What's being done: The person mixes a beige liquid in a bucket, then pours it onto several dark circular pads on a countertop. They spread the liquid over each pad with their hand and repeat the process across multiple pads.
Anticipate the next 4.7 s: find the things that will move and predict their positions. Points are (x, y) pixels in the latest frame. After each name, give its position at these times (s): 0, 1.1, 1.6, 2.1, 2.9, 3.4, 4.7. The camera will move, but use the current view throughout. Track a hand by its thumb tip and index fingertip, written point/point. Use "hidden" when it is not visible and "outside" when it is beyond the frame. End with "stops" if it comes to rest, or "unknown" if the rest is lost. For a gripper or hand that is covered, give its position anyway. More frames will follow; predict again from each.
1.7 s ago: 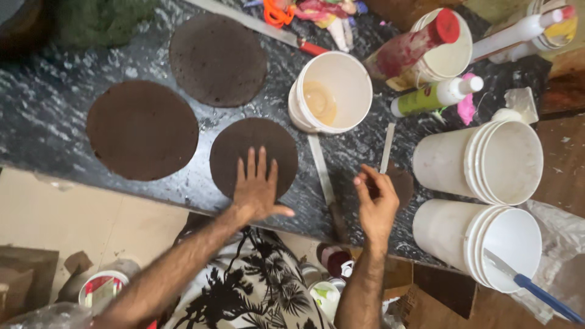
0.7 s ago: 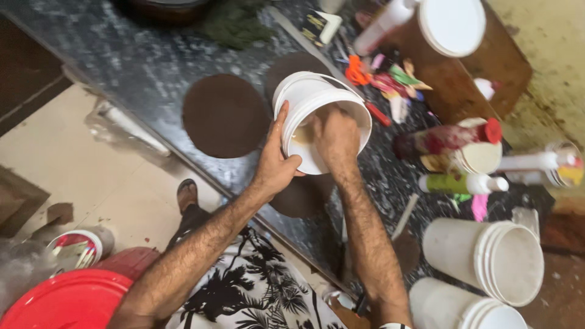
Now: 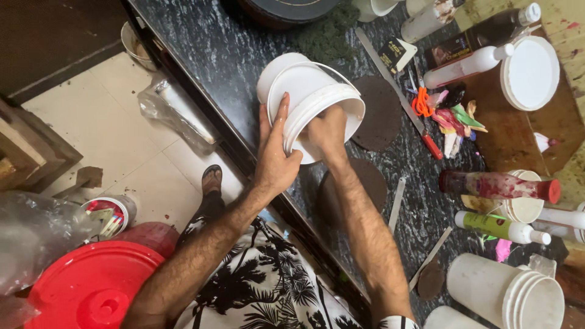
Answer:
white bucket of beige liquid: (309, 108) (250, 87) stops
small clear plastic cup: hidden (363, 138) (363, 130) (381, 136) (379, 110) (372, 158) (375, 157)
left hand: (293, 153)/(284, 94) (287, 130)/(259, 105) (319, 165)/(290, 120) (326, 186)/(312, 129) (320, 150)/(297, 94) (323, 194)/(287, 147) (325, 199)/(289, 153)
right hand: (309, 111)/(306, 102) (379, 143)/(379, 132) (379, 137)/(380, 126) (395, 143)/(399, 131) (394, 120)/(399, 107) (388, 164)/(391, 151) (391, 165)/(395, 152)

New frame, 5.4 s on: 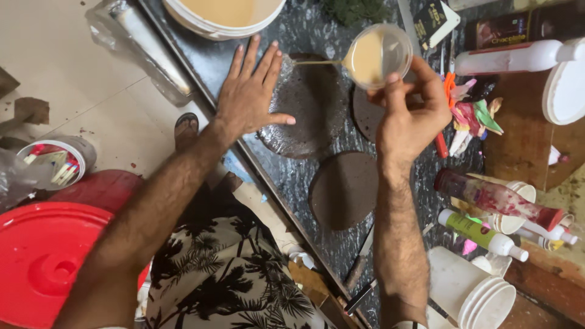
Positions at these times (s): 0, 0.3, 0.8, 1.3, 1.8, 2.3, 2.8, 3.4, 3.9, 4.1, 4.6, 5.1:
small clear plastic cup: (379, 57) (414, 55) (393, 130) (378, 117) (389, 116) (400, 88) (346, 140) (402, 191) (378, 199) (369, 179) (396, 165) (402, 193)
round chocolate cake layer: (300, 106) (300, 106) (300, 106) (300, 106) (300, 106) (300, 106) (300, 106) (300, 106) (300, 106) (300, 106) (294, 100) (291, 51)
left hand: (295, 124)/(276, 51) (319, 120)/(312, 44) (317, 177)/(282, 121) (317, 150)/(264, 101) (312, 140)/(274, 67) (324, 155)/(315, 87) (305, 172)/(272, 104) (326, 150)/(336, 92) (301, 185)/(310, 127) (290, 185)/(290, 141) (278, 86)/(260, 62) (289, 27)/(285, 2)
right hand: (394, 73)/(405, 57) (428, 72)/(441, 58) (409, 143)/(419, 130) (393, 132)/(408, 119) (401, 130)/(417, 121) (410, 105)/(422, 101) (361, 155)/(364, 160) (403, 203)/(412, 208) (373, 216)/(381, 220) (365, 202)/(374, 206) (399, 180)/(411, 186) (404, 208)/(413, 217)

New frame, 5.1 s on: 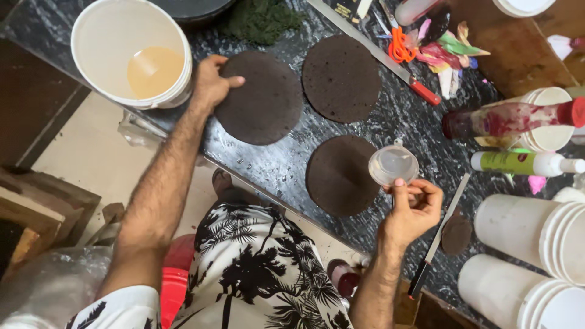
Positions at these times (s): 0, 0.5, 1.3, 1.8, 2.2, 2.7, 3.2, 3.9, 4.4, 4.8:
small clear plastic cup: (393, 167) (384, 178) (390, 189) (393, 190) (401, 193) (361, 160) (326, 154) (277, 135) (407, 180) (452, 177)
round chocolate cake layer: (257, 97) (265, 116) (275, 126) (277, 127) (277, 127) (279, 119) (268, 109) stops
wooden-handled palette knife: (399, 143) (399, 143) (399, 143) (399, 143) (399, 143) (399, 143) (399, 143) (399, 143) (399, 143) (446, 198)
left hand: (246, 82)/(235, 66) (252, 134)/(245, 114) (309, 162)/(302, 115) (313, 194)/(304, 146) (260, 142)/(238, 113) (258, 119)/(238, 106) (272, 120)/(258, 79) (256, 146)/(260, 106) (286, 158)/(284, 115) (341, 184)/(338, 143)
right hand: (400, 180)/(413, 184) (393, 189)/(405, 191) (402, 202)/(411, 205) (406, 205)/(414, 208) (407, 207)/(412, 212) (369, 168)/(377, 167) (330, 151)/(338, 151) (290, 140)/(296, 139) (418, 191)/(423, 190) (405, 236)/(421, 225)

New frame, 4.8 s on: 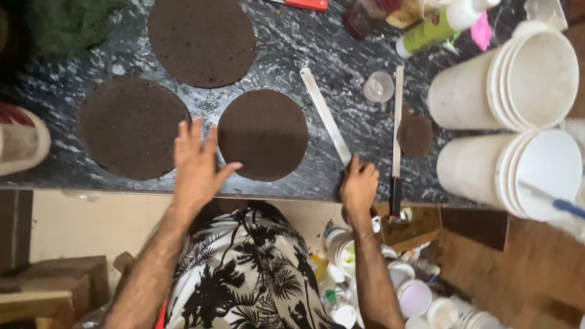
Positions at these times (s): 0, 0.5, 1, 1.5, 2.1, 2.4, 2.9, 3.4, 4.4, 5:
white bucket of beige liquid: (20, 139) (20, 139) (20, 139) (20, 139) (20, 139) (20, 139) outside outside outside outside
round chocolate cake layer: (133, 128) (133, 128) (133, 128) (133, 128) (133, 130) (118, 134) (133, 129) stops
round chocolate cake layer: (262, 135) (262, 135) (262, 135) (262, 135) (262, 135) (262, 135) (262, 135) (262, 135) (247, 128) (270, 121)
wooden-handled palette knife: (331, 128) (357, 146) (282, 74) (303, 182) (116, 213) (92, 244) (119, 195) (350, 150) (347, 140) (347, 140)
left hand: (240, 165)/(211, 125) (278, 174)/(261, 134) (229, 172)/(208, 148) (103, 156)/(48, 147) (107, 153)/(52, 134) (121, 191)/(70, 159) outside outside (198, 179)/(192, 169) (68, 231)/(57, 213)
right hand: (348, 171)/(357, 153) (359, 181)/(365, 164) (318, 99)/(311, 83) (303, 218)/(311, 202) (143, 220)/(151, 195) (129, 246)/(130, 221) (188, 229)/(165, 209) (343, 190)/(349, 174) (318, 125)/(273, 120) (254, 88)/(237, 82)

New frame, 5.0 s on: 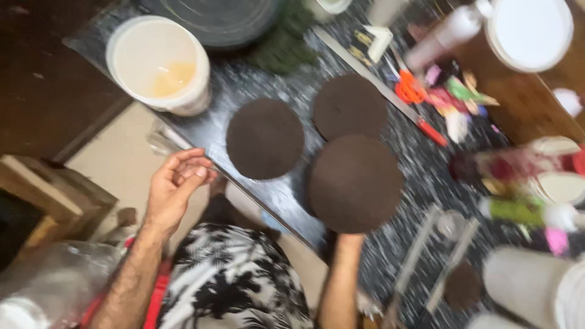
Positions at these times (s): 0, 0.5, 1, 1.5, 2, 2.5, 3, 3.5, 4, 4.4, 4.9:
round chocolate cake layer: (355, 184) outside outside outside stops
dark green cloth: (285, 46) (285, 46) (285, 46) (285, 46) (305, 25) (324, 120) (371, 243) (360, 232) (366, 222) (372, 182) (321, 234)
left hand: (197, 168)/(197, 151) (39, 11)/(38, 3) outside outside outside (313, 111)/(316, 103) (382, 261)/(378, 229) (367, 208)/(374, 221) (316, 232)/(326, 229) (284, 217)/(294, 210) (323, 226)/(333, 220)
right hand: (369, 156)/(354, 142) outside outside (281, 18)/(292, 6) (313, 18)/(318, 9) (303, 180)/(316, 156) (371, 259)/(366, 234) (356, 265)/(389, 252) (351, 219)/(379, 205) (357, 188)/(368, 179) (350, 282)/(347, 254)

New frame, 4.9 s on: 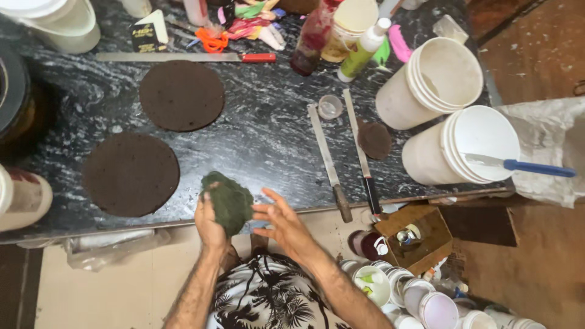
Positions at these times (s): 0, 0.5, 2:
dark green cloth: (229, 201) (277, 198) (196, 156)
left hand: (215, 195)/(224, 184) (275, 192)/(258, 173) (212, 148)/(209, 156)
right hand: (264, 214)/(254, 197) (271, 191)/(267, 180) (297, 152)/(286, 111)

